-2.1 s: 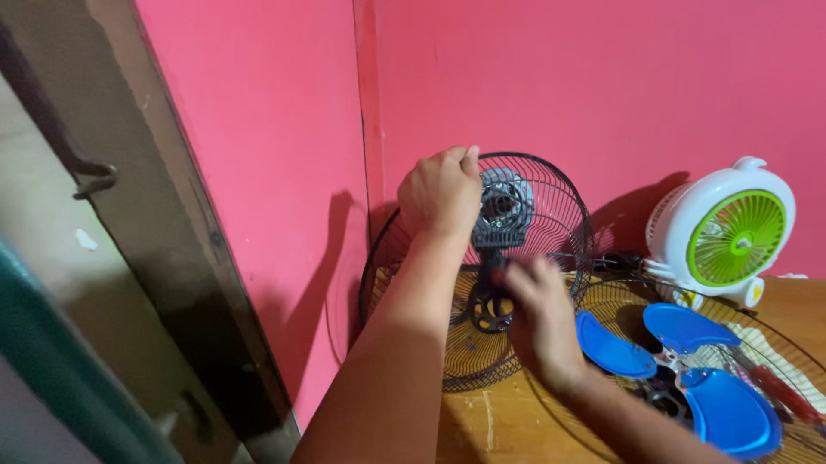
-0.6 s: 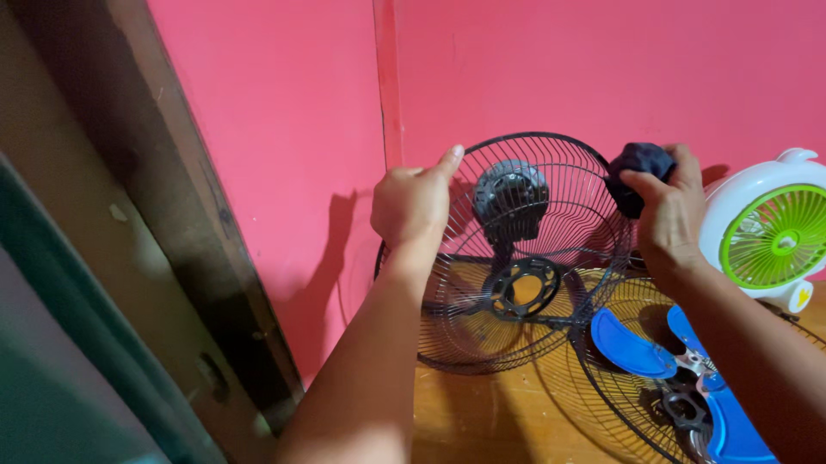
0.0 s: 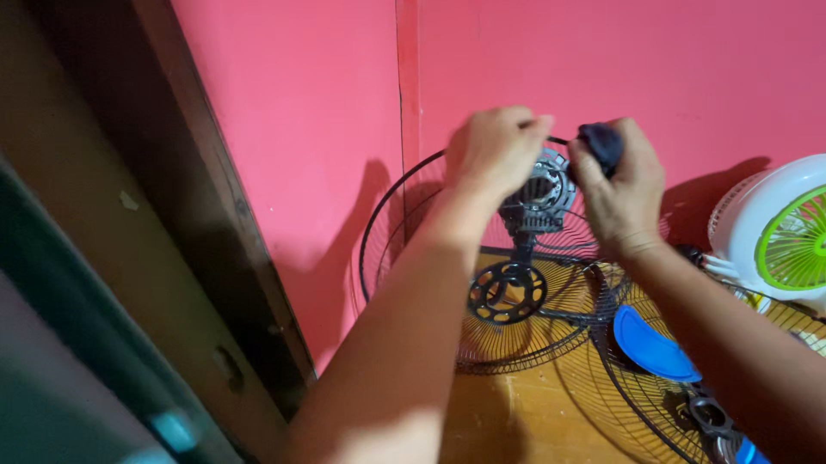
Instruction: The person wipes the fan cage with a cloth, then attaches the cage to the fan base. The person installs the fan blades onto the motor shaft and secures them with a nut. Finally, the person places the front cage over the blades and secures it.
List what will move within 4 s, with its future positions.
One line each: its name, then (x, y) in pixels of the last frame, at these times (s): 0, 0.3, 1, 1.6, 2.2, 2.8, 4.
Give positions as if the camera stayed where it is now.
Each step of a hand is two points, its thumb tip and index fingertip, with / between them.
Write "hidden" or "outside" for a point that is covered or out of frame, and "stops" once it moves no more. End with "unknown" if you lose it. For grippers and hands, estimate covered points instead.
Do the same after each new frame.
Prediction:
black wire rear fan cage: (497, 264) (489, 268) (484, 268) (477, 269) (488, 271) (494, 270) (517, 270)
dark navy cloth: (599, 147) (532, 271) (529, 329) (491, 293) (520, 224) (524, 259) (598, 137)
left hand: (541, 123)/(526, 136) (529, 137)/(504, 143) (507, 134)/(481, 144) (523, 137)/(497, 150) (530, 133)/(507, 146) (530, 130)/(508, 142) (568, 141)/(548, 145)
right hand: (573, 150)/(595, 144) (548, 300)/(540, 261) (550, 342)/(531, 312) (482, 299)/(479, 278) (522, 243)/(513, 208) (549, 289)/(524, 252) (591, 134)/(591, 137)

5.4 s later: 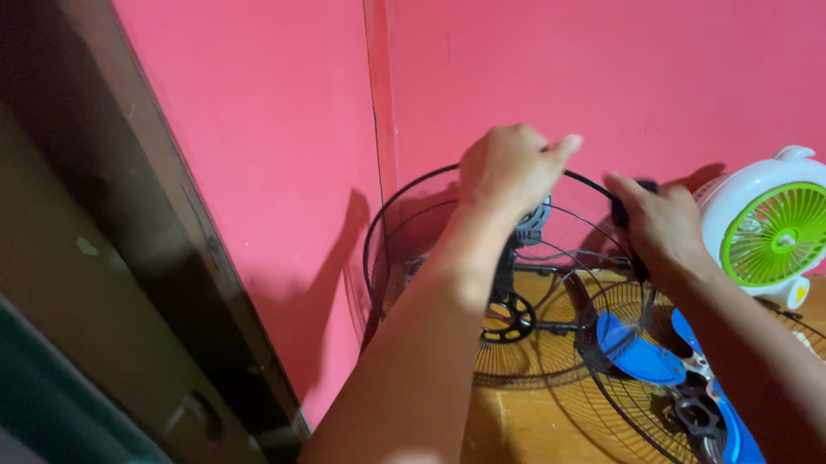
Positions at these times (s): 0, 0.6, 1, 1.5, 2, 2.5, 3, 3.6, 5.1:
black wire rear fan cage: (508, 286) (494, 278) (520, 282) (526, 277) (529, 283) (532, 290) (524, 283) (525, 302) (504, 276)
dark navy cloth: (632, 204) (627, 260) (647, 267) (656, 233) (635, 189) (655, 260) (662, 296) (602, 172) (651, 278)
left hand: (578, 138)/(542, 165) (540, 140)/(512, 157) (576, 151)/(547, 167) (576, 146)/(548, 170) (588, 148)/(565, 166) (593, 160)/(568, 172) (576, 150)/(549, 163) (588, 131)/(549, 166) (477, 143)/(459, 159)
right hand: (616, 186)/(617, 204) (623, 221)/(604, 237) (650, 214)/(633, 234) (633, 223)/(651, 221) (612, 167)/(609, 196) (652, 225)/(646, 243) (670, 256)/(665, 261) (587, 167)/(590, 163) (654, 243)/(646, 258)

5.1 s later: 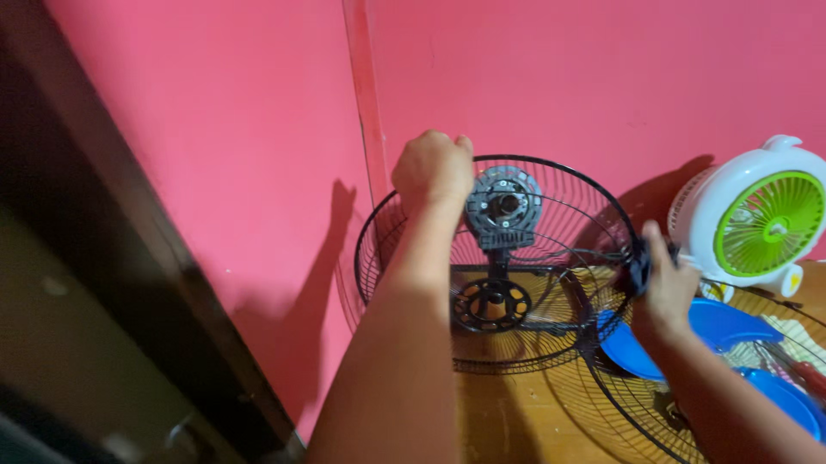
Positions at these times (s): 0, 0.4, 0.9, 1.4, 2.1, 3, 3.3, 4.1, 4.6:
black wire rear fan cage: (496, 271) (506, 296) (510, 282) (503, 279) (498, 277) (521, 284) (486, 269) (527, 264) (513, 282)
dark navy cloth: (641, 264) (625, 216) (568, 149) (631, 239) (609, 191) (596, 163) (626, 306) (677, 275) (595, 152)
left hand: (460, 139)/(443, 156) (550, 130)/(509, 166) (530, 141)/(510, 158) (505, 137)/(482, 153) (495, 134)/(475, 150) (560, 131)/(533, 154) (461, 128)/(449, 149) (474, 119)/(451, 149) (542, 134)/(513, 157)
right hand: (642, 230)/(636, 245) (618, 183)/(618, 201) (534, 139)/(548, 157) (621, 187)/(612, 212) (605, 165)/(601, 202) (587, 158)/(601, 190) (639, 235)/(620, 266) (693, 227)/(685, 251) (568, 144)/(593, 178)

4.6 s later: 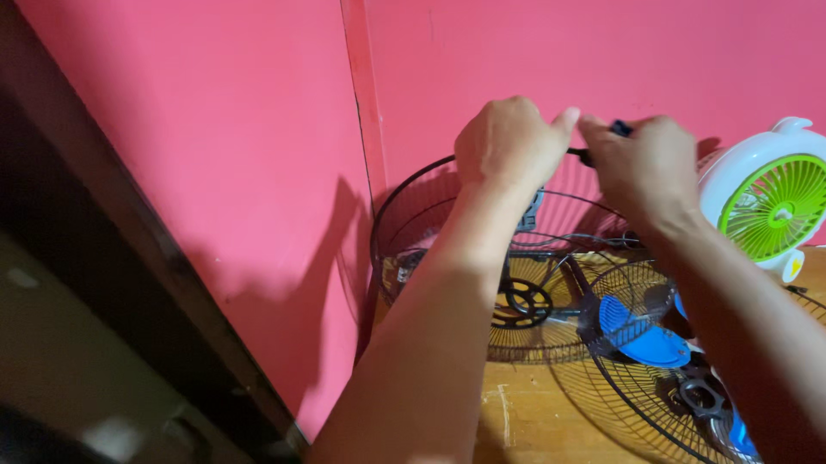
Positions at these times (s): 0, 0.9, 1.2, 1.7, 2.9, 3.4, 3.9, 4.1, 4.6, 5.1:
black wire rear fan cage: (521, 268) (500, 256) (504, 258) (509, 256) (517, 269) (501, 272) (486, 261) (487, 259) (504, 267) (492, 254)
dark navy cloth: (612, 134) (644, 190) (642, 271) (645, 285) (611, 142) (621, 183) (628, 245) (630, 275) (656, 276) (633, 315)
left hand: (557, 114)/(525, 138) (482, 118)/(468, 135) (482, 118)/(468, 131) (488, 117)/(472, 129) (558, 112)/(527, 137) (520, 117)/(499, 135) (485, 114)/(462, 129) (483, 113)/(460, 130) (522, 110)/(479, 137) (479, 101)/(452, 118)
right hand: (583, 125)/(607, 161) (631, 154)/(622, 188) (650, 218)/(628, 237) (657, 228)/(631, 246) (590, 136)/(607, 180) (612, 167)/(614, 203) (633, 199)/(622, 222) (636, 226)/(615, 234) (660, 233)/(651, 252) (619, 262)/(616, 287)

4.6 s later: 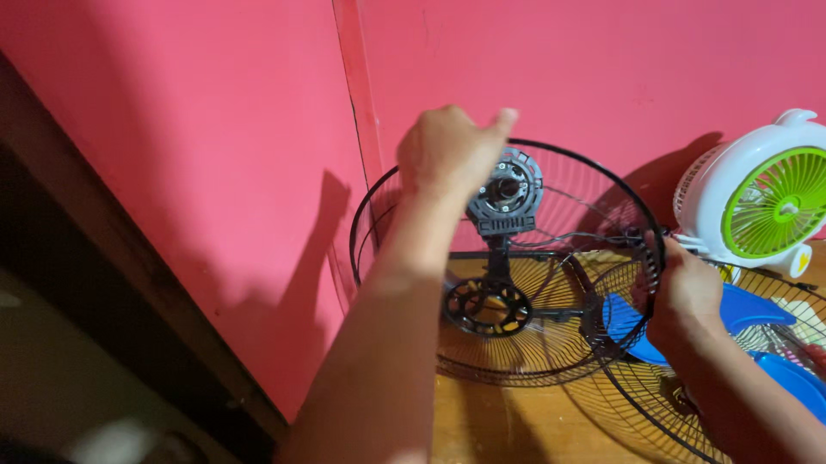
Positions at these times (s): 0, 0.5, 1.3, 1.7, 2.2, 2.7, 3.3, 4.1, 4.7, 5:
black wire rear fan cage: (501, 271) (487, 259) (632, 331) (686, 360) (684, 289) (671, 297) (658, 286) (597, 267) (625, 280) (610, 259)
dark navy cloth: (656, 276) (634, 316) (801, 322) (688, 296) (658, 216) (660, 189) (569, 188) (598, 189) (577, 152) (513, 158)
left hand: (511, 114)/(470, 142) (468, 108)/(442, 125) (489, 206)/(493, 220) (566, 275)/(563, 260) (557, 252)/(545, 201) (553, 263)/(549, 193) (542, 255)/(540, 190) (486, 249)/(487, 181) (519, 248)/(522, 180) (493, 237)/(495, 174)
right hand: (658, 232)/(649, 252) (617, 263)/(615, 288) (754, 314)/(752, 303) (666, 290)/(670, 277) (631, 220)/(653, 202) (629, 185)/(687, 182) (562, 211)/(572, 184) (599, 197)/(606, 176) (561, 155)/(572, 135) (520, 175)/(523, 151)

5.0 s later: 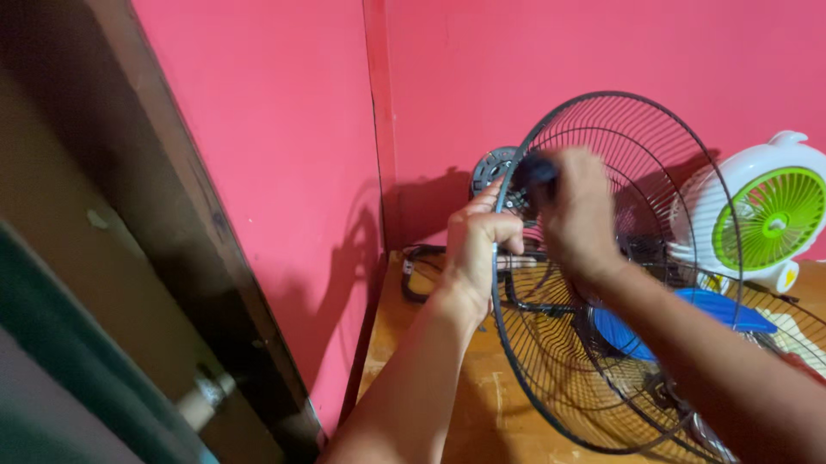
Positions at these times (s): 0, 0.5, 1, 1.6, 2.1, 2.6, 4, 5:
black wire rear fan cage: (617, 271) (571, 234) (654, 262) (646, 280) (611, 303) (603, 314) (623, 317) (653, 301)
dark navy cloth: (536, 174) (615, 275) (555, 165) (538, 197) (551, 156) (558, 155) (607, 160) (714, 76)
left hand: (512, 240)/(519, 186) (487, 223)/(484, 166) (534, 195)/(539, 190) (512, 190)/(533, 197) (530, 247)/(544, 201) (507, 244)/(523, 224) (509, 287)/(518, 265) (540, 261)/(552, 248)
right hand: (540, 190)/(546, 168) (597, 295)/(630, 281) (570, 182)/(566, 148) (552, 215)/(546, 184) (533, 154)/(552, 154) (547, 124)/(556, 140) (605, 109)/(604, 130) (682, 68)/(705, 62)

